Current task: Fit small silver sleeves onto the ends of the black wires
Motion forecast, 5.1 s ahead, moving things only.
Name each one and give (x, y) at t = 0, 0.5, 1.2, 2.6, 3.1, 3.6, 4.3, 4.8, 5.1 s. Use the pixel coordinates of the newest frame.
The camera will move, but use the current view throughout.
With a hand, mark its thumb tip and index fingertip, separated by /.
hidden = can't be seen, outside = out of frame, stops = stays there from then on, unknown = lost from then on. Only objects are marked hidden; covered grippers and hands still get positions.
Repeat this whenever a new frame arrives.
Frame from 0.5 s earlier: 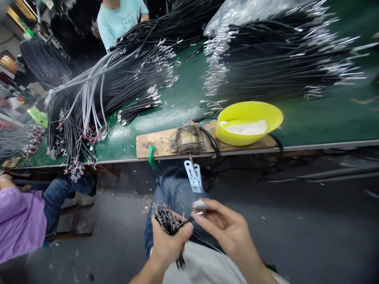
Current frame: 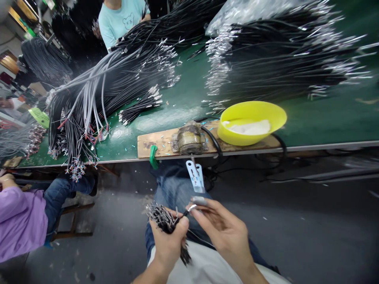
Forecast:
bundle of black wires: (167, 225) (172, 229) (169, 224) (170, 224) (154, 204) (163, 205) (165, 208) (175, 223) (177, 226)
left hand: (183, 215)/(175, 216) (185, 213)/(182, 224) (190, 218)/(179, 218) (189, 227)/(181, 220) (184, 207)/(175, 203) (190, 206)/(185, 204) (195, 215)/(185, 211) (200, 232)/(185, 224) (202, 232)/(187, 220)
right hand: (191, 213)/(191, 204) (189, 206)/(188, 198) (196, 211)/(191, 197) (200, 216)/(193, 222) (196, 163)/(194, 179) (196, 159)/(187, 176) (203, 176)/(195, 191) (202, 212)/(197, 210) (200, 212)/(197, 209)

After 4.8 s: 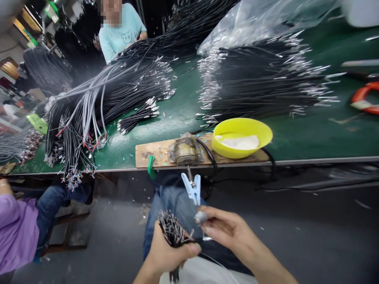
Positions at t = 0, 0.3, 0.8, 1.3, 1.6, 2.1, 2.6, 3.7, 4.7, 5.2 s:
bundle of black wires: (173, 236) (175, 240) (178, 249) (184, 258) (185, 258) (178, 251) (173, 248) (171, 244) (178, 255) (175, 242)
left hand: (199, 246)/(183, 237) (200, 246)/(186, 233) (195, 253)/(186, 246) (203, 277)/(198, 261) (202, 264)/(196, 258) (191, 245)/(179, 240) (173, 220)/(174, 234) (191, 239)/(183, 245) (191, 244)/(197, 261) (202, 241)/(192, 240)
right hand: (200, 225)/(195, 223) (198, 224)/(195, 221) (192, 223)/(192, 219) (190, 225)/(189, 227) (189, 223)/(188, 226) (186, 219)/(184, 222) (182, 217)/(177, 213) (194, 229)/(198, 242) (191, 218)/(200, 231) (192, 223)/(195, 235)

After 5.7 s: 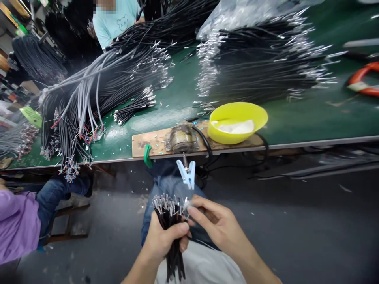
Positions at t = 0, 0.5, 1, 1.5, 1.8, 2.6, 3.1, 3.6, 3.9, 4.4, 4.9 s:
bundle of black wires: (171, 229) (175, 238) (175, 241) (182, 263) (179, 247) (168, 214) (165, 211) (163, 210) (167, 214) (168, 217) (162, 218)
left hand: (190, 222)/(185, 227) (198, 237)/(183, 224) (181, 223)/(179, 219) (197, 267)/(200, 280) (203, 251)/(200, 252) (180, 199)/(177, 211) (181, 200)/(176, 213) (178, 194)/(175, 207) (184, 201)/(178, 213) (188, 209)/(183, 217) (177, 206)/(175, 214)
right hand: (185, 207)/(186, 216) (186, 215)/(178, 204) (181, 216)/(182, 209) (179, 227)/(177, 218) (187, 219)/(186, 218) (194, 198)/(186, 207) (188, 193)/(191, 203) (192, 195)/(191, 201) (189, 198)/(189, 205) (194, 199)/(195, 210) (189, 205)/(192, 218)

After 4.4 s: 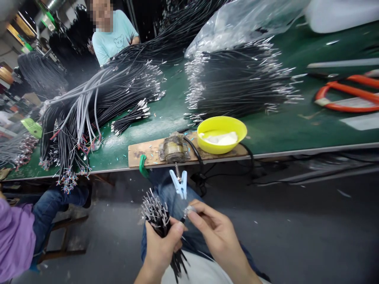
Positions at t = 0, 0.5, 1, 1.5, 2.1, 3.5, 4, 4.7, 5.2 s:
bundle of black wires: (164, 228) (159, 229) (160, 229) (158, 232) (162, 236) (159, 234) (157, 232) (150, 224) (152, 208)
left hand: (182, 220)/(179, 228) (173, 217)/(172, 226) (180, 225)/(177, 224) (174, 217)/(172, 226) (178, 224)/(175, 234) (174, 217)/(170, 226) (181, 235)/(177, 235) (181, 232)/(177, 229) (181, 212)/(178, 210)
right hand: (188, 209)/(190, 221) (184, 215)/(188, 229) (182, 213)/(187, 232) (190, 216)/(192, 232) (183, 217)/(179, 218) (181, 219)/(181, 220) (197, 206)/(192, 211) (187, 186)/(179, 199) (179, 176)/(171, 178)

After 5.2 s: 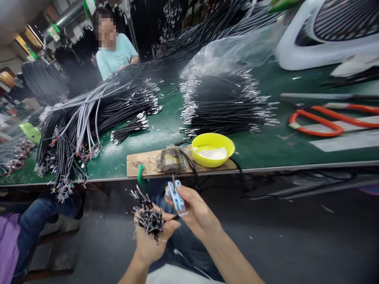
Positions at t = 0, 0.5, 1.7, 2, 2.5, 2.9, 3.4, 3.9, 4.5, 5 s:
bundle of black wires: (150, 219) (154, 230) (166, 248) (163, 244) (164, 245) (166, 249) (164, 246) (164, 249) (164, 253) (160, 251)
left hand: (178, 223)/(176, 222) (182, 233)/(176, 232) (175, 233)/(177, 246) (177, 234)/(171, 245) (179, 232)/(172, 240) (173, 232)/(175, 245) (177, 232)/(172, 246) (174, 233)/(173, 244) (173, 227)/(170, 246) (171, 232)/(169, 244)
right hand: (177, 187)/(169, 189) (189, 197)/(177, 207) (179, 222)/(176, 233) (177, 225)/(178, 235) (179, 224)/(185, 243) (179, 225)/(179, 238) (179, 223)/(182, 239) (182, 221)/(181, 231) (176, 228)/(175, 241) (175, 226)/(178, 241)

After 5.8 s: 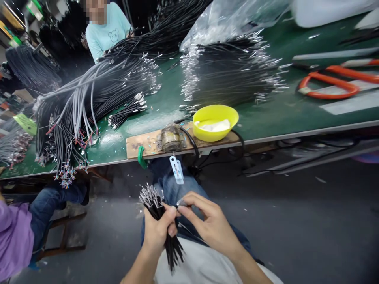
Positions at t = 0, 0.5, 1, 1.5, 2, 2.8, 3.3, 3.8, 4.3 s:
bundle of black wires: (162, 221) (159, 221) (162, 226) (162, 225) (164, 226) (172, 228) (166, 228) (162, 222) (161, 220)
left hand: (175, 205)/(173, 217) (175, 208)/(173, 201) (179, 216)/(175, 222) (175, 211)/(172, 223) (180, 218)/(174, 224) (194, 232)/(183, 224) (179, 215)/(177, 228) (176, 209)/(178, 217) (171, 205)/(174, 215)
right hand: (179, 204)/(182, 214) (181, 202)/(181, 207) (171, 206)/(177, 215) (172, 205)/(176, 214) (175, 204)/(183, 220) (176, 206)/(186, 222) (180, 209)/(179, 218) (184, 198)/(179, 200) (176, 200)/(181, 209)

